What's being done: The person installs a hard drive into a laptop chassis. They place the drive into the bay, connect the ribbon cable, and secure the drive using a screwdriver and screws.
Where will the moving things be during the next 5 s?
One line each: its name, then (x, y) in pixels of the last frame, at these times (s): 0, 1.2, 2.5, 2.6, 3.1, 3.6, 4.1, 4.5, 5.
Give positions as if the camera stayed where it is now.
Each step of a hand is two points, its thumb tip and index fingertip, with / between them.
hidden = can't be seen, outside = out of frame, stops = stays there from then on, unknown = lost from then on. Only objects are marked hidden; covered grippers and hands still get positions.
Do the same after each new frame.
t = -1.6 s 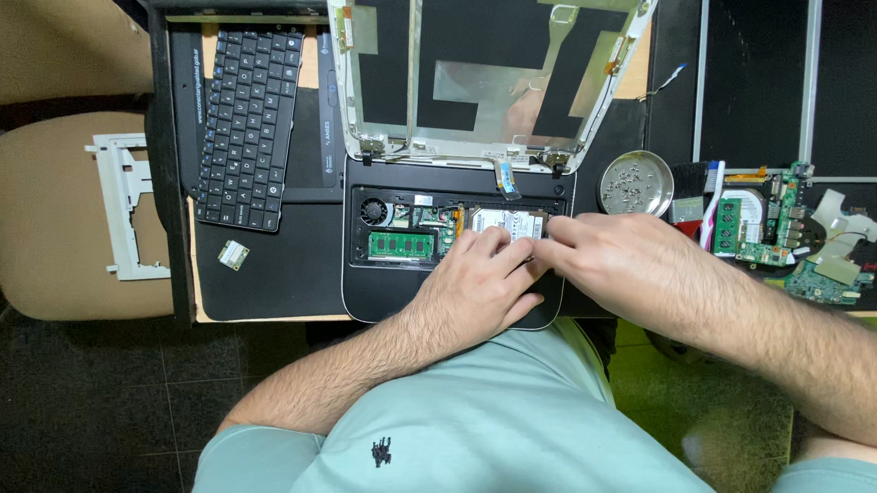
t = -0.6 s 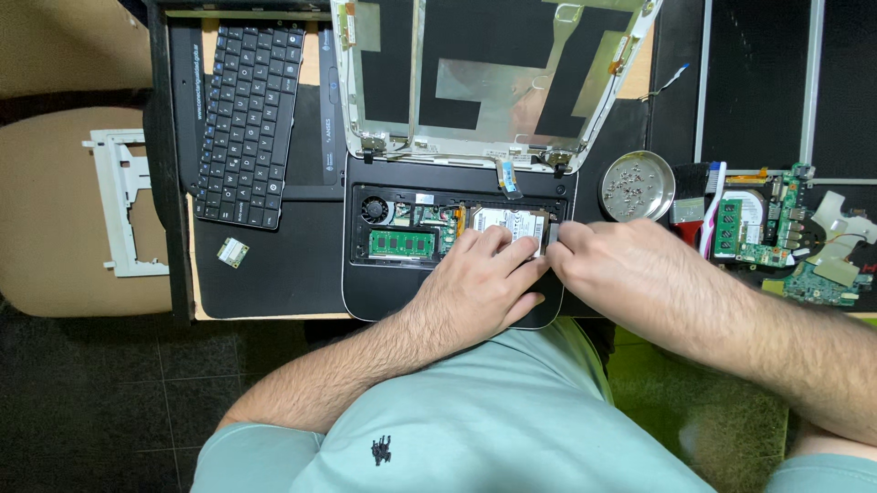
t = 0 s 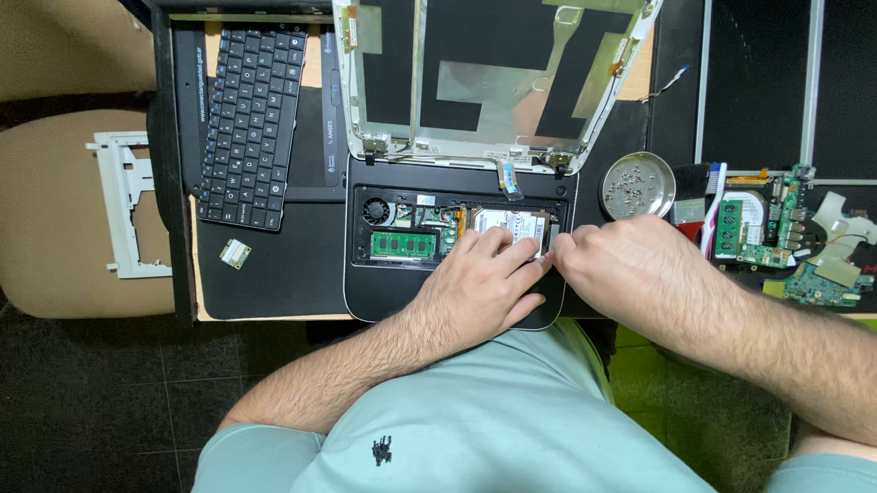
orange-handled screwdriver: (544, 256) hidden hidden hidden hidden hidden (556, 257) (647, 279) (657, 270)
right hand: (580, 255)/(583, 257) (583, 267)/(581, 268) (588, 277)/(575, 272) (587, 275)/(584, 277) (580, 275)/(580, 279) (577, 261)/(576, 266) (586, 266)/(590, 264) (611, 281)/(623, 269) (646, 266)/(640, 261)

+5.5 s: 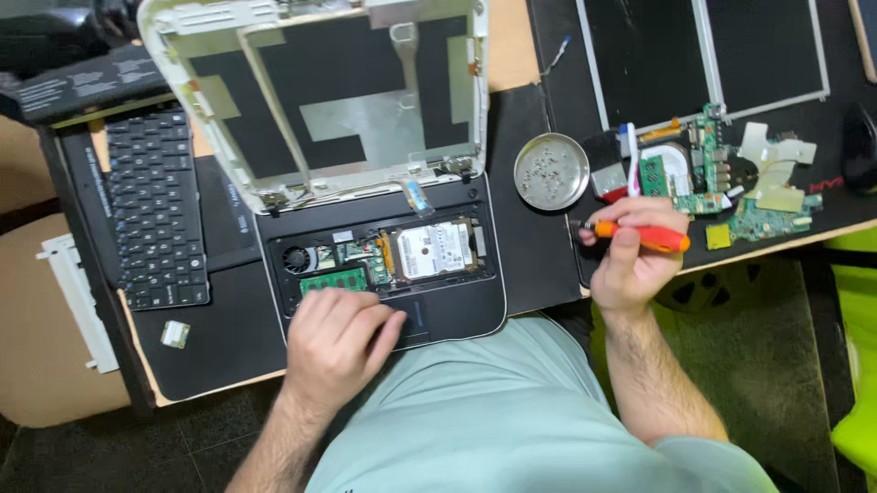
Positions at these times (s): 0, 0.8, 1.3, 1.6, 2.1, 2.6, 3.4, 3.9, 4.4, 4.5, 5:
orange-handled screwdriver: (636, 236) (613, 182) (617, 184) (624, 188) (640, 173) (639, 165) (617, 178) (601, 184) (611, 178) (624, 176) (501, 242)
left hand: (401, 312)/(392, 315) (395, 307)/(380, 321) (394, 305)/(380, 320) (398, 304)/(381, 318) (399, 306)/(377, 318) stops
right hand: (633, 227)/(629, 223) (593, 172)/(614, 175) (599, 169)/(618, 174) (606, 175)/(625, 179) (642, 164)/(658, 162) (619, 152)/(650, 156) (589, 171)/(619, 162) (573, 176)/(601, 172) (579, 170)/(610, 165) (592, 170)/(624, 163) (481, 245)/(506, 225)

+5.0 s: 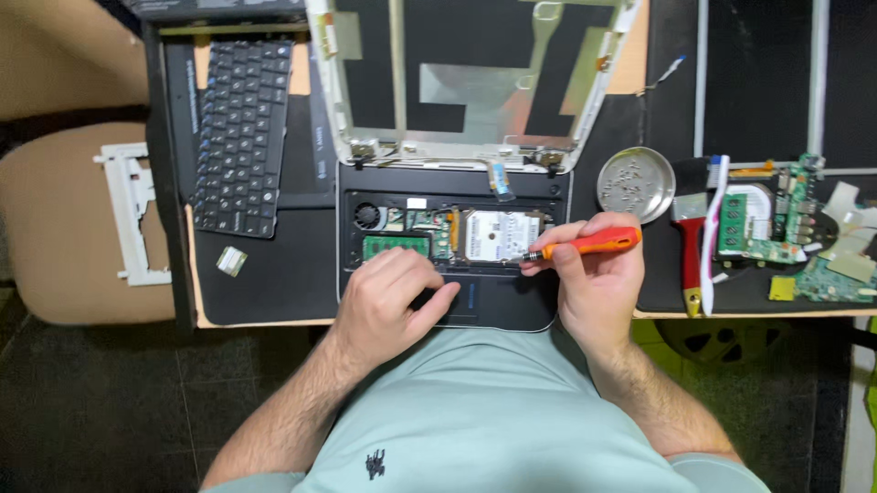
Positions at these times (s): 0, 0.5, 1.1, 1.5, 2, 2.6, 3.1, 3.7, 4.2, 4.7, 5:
orange-handled screwdriver: (584, 245) (543, 257) (537, 263) (532, 269) (538, 263) (537, 265) (537, 265) (535, 267) (540, 254) (537, 249) (527, 246)
left hand: (456, 281)/(439, 291) (472, 267)/(469, 260) (470, 268)/(473, 267) (475, 267)/(472, 268) (472, 272)/(469, 257) (471, 270)/(469, 269) (477, 276)/(470, 264) (444, 273)/(438, 269) (440, 276)/(431, 282) stops
right hand: (565, 243)/(590, 230) (527, 255)/(558, 241) (509, 263)/(544, 250) (505, 267)/(535, 255) (515, 260)/(545, 249) (513, 263)/(544, 249) (512, 262)/(542, 249) (503, 267)/(521, 256) (519, 254)/(527, 244) (513, 255)/(535, 231) (502, 256)/(524, 226)

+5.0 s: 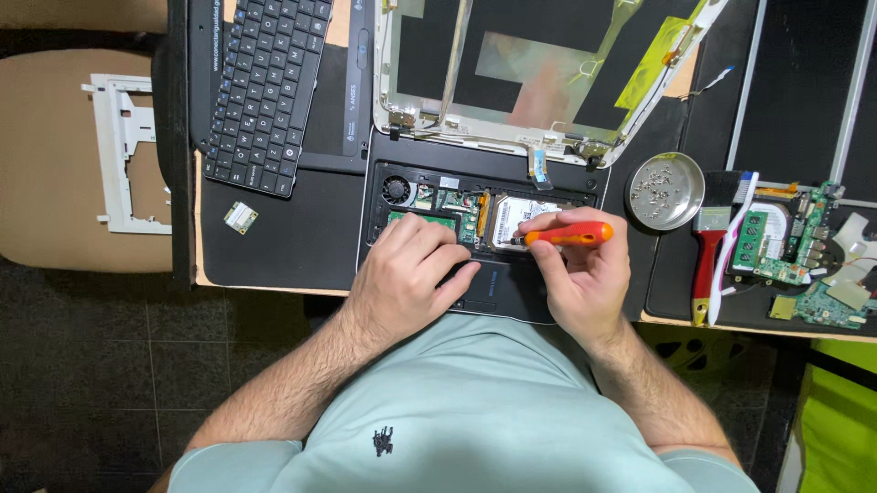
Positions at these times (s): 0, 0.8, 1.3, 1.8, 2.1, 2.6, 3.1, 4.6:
orange-handled screwdriver: (563, 236) (528, 245) (522, 245) (519, 245) (520, 245) (517, 245) (515, 245) hidden
left hand: (475, 257)/(464, 259) (455, 252)/(448, 263) (455, 252)/(448, 262) (455, 250)/(449, 263) (455, 251)/(448, 262) (537, 264)/(537, 230) (522, 244)/(540, 230) (481, 287)/(471, 250)
right hand: (534, 242)/(562, 215) (500, 249)/(525, 228) (497, 248)/(519, 226) (493, 248)/(514, 229) (495, 247)/(516, 228) (499, 247)/(532, 224) (504, 246)/(511, 252) (522, 251)/(507, 260)

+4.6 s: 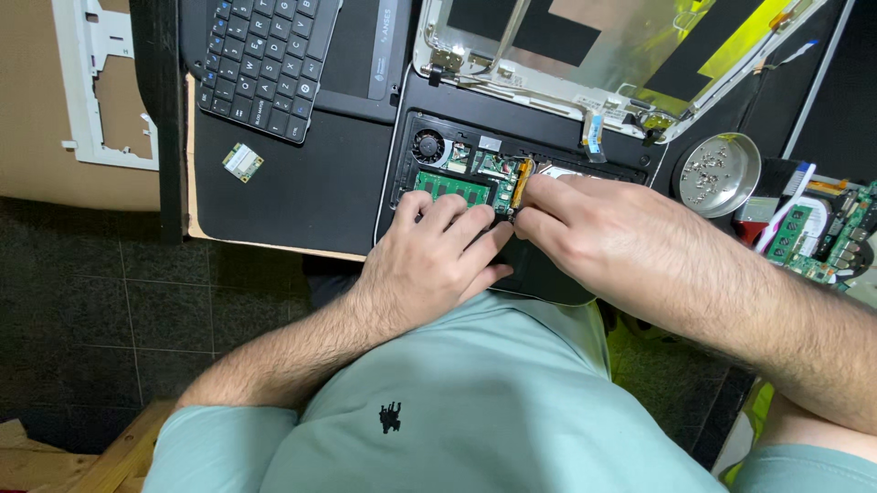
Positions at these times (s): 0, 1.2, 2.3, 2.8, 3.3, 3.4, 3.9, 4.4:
left hand: (508, 264)/(505, 225) (498, 243)/(488, 225) stops
right hand: (565, 232)/(549, 241) (534, 220)/(556, 244) (551, 218)/(530, 222) (562, 229)/(546, 237) (550, 228)/(555, 235) (578, 230)/(550, 234) (563, 230)/(564, 256) (583, 236)/(557, 242)

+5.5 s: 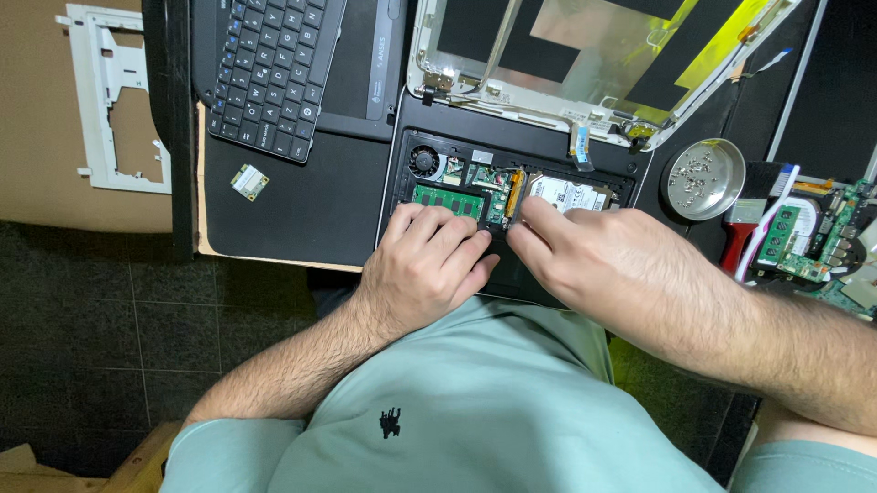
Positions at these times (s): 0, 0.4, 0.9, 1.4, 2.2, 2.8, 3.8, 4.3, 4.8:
orange-handled screwdriver: hidden hidden hidden hidden (637, 264) (588, 204) (564, 192) (577, 206) (551, 209)
left hand: (494, 253)/(485, 236) (494, 254)/(486, 237) (494, 253)/(485, 235) (495, 253)/(486, 239) (512, 246)/(506, 221) (523, 189)/(494, 193) (512, 188)/(507, 185) (508, 203)/(503, 196) (511, 205)/(504, 194)
right hand: (553, 243)/(542, 245) (539, 247)/(538, 253) (547, 243)/(543, 258) (560, 251)/(551, 252) (626, 261)/(626, 255) (558, 205)/(561, 207) (548, 195)/(546, 183) (562, 208)/(579, 214) (548, 211)/(544, 200)

